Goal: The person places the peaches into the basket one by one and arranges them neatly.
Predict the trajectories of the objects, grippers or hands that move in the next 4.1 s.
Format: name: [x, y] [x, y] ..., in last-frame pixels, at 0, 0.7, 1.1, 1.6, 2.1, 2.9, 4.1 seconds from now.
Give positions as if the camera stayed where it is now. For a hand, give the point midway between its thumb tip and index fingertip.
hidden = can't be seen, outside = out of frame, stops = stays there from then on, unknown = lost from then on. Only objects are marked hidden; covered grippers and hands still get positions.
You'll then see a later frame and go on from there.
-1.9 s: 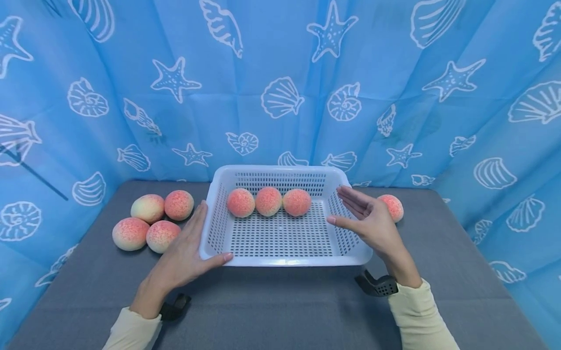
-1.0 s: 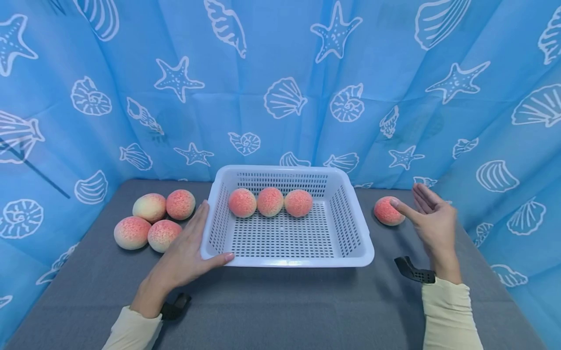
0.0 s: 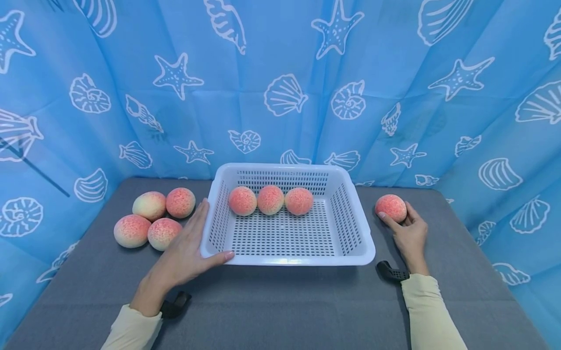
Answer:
pink and yellow peach: [391, 209] [400, 198] [403, 187] [380, 182] [351, 189] [323, 200] [306, 201]
right hand: [399, 206] [407, 194] [412, 184] [388, 182] [361, 188] [331, 199] [313, 200]

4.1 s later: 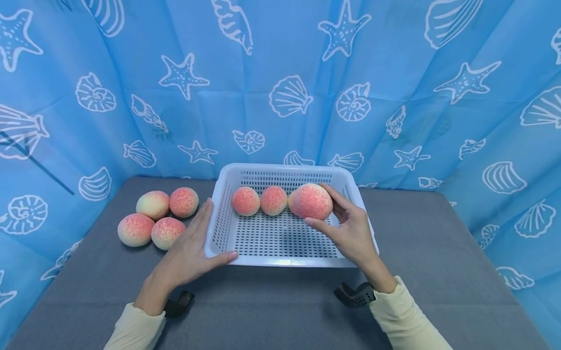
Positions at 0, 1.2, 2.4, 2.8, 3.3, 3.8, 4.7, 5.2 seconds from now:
pink and yellow peach: [312, 202] [270, 184] [248, 221] [246, 227] [248, 231] [250, 233] [246, 237] [241, 241]
right hand: [318, 202] [274, 183] [248, 220] [247, 226] [250, 230] [252, 231] [253, 234] [248, 241]

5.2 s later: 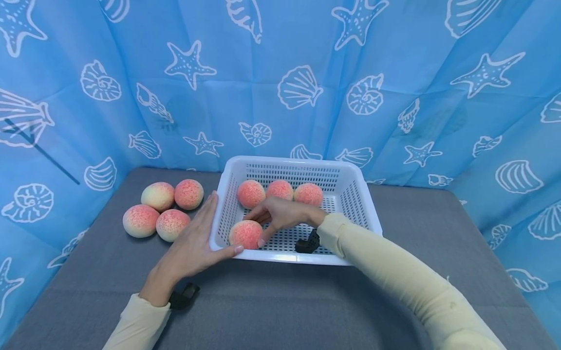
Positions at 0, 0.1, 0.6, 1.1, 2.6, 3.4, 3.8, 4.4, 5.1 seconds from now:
right hand: [253, 235] [252, 235] [254, 228] [263, 209] [370, 218] [369, 225] stops

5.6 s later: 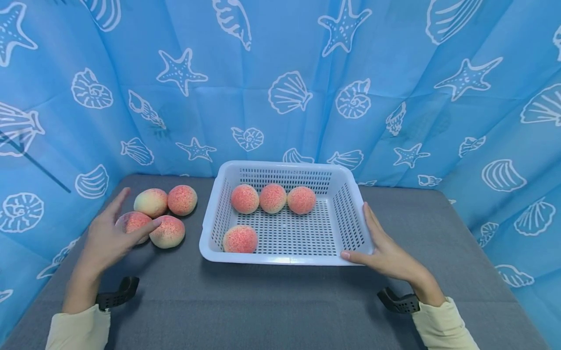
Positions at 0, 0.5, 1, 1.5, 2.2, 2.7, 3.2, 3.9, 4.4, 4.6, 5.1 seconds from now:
pink and yellow peach: [135, 226] [135, 226] hidden hidden [133, 228] [133, 228] [131, 226] [126, 225] [122, 224] [121, 224] [120, 219]
left hand: [145, 204] [131, 218] unknown

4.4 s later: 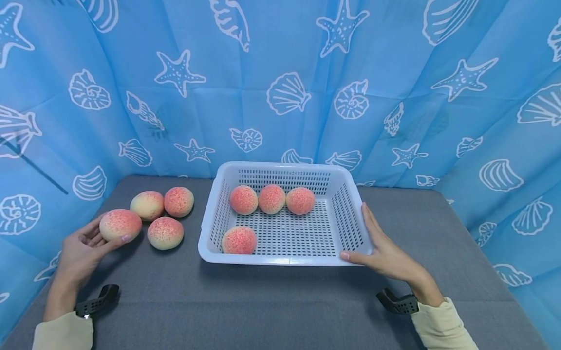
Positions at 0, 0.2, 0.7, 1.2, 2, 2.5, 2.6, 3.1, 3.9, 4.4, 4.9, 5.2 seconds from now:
pink and yellow peach: [120, 226] [118, 225] [118, 220] [126, 215] [150, 209] [177, 211] [184, 213] [225, 221] [280, 224] [283, 231] [285, 238] [287, 240]
left hand: [121, 223] [120, 222] [120, 218] [128, 212] [155, 208] [183, 211] [189, 212] [229, 220] [292, 225] [295, 229] [295, 238] [295, 241]

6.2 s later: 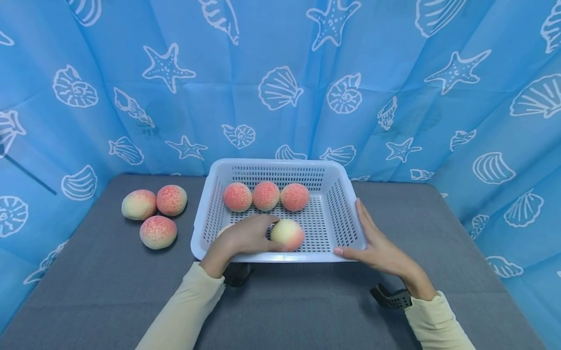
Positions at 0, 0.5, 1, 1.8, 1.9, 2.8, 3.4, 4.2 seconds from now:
left hand: [293, 239] [290, 238] [283, 233] [263, 223] [260, 221] [172, 200] [155, 215] [161, 228]

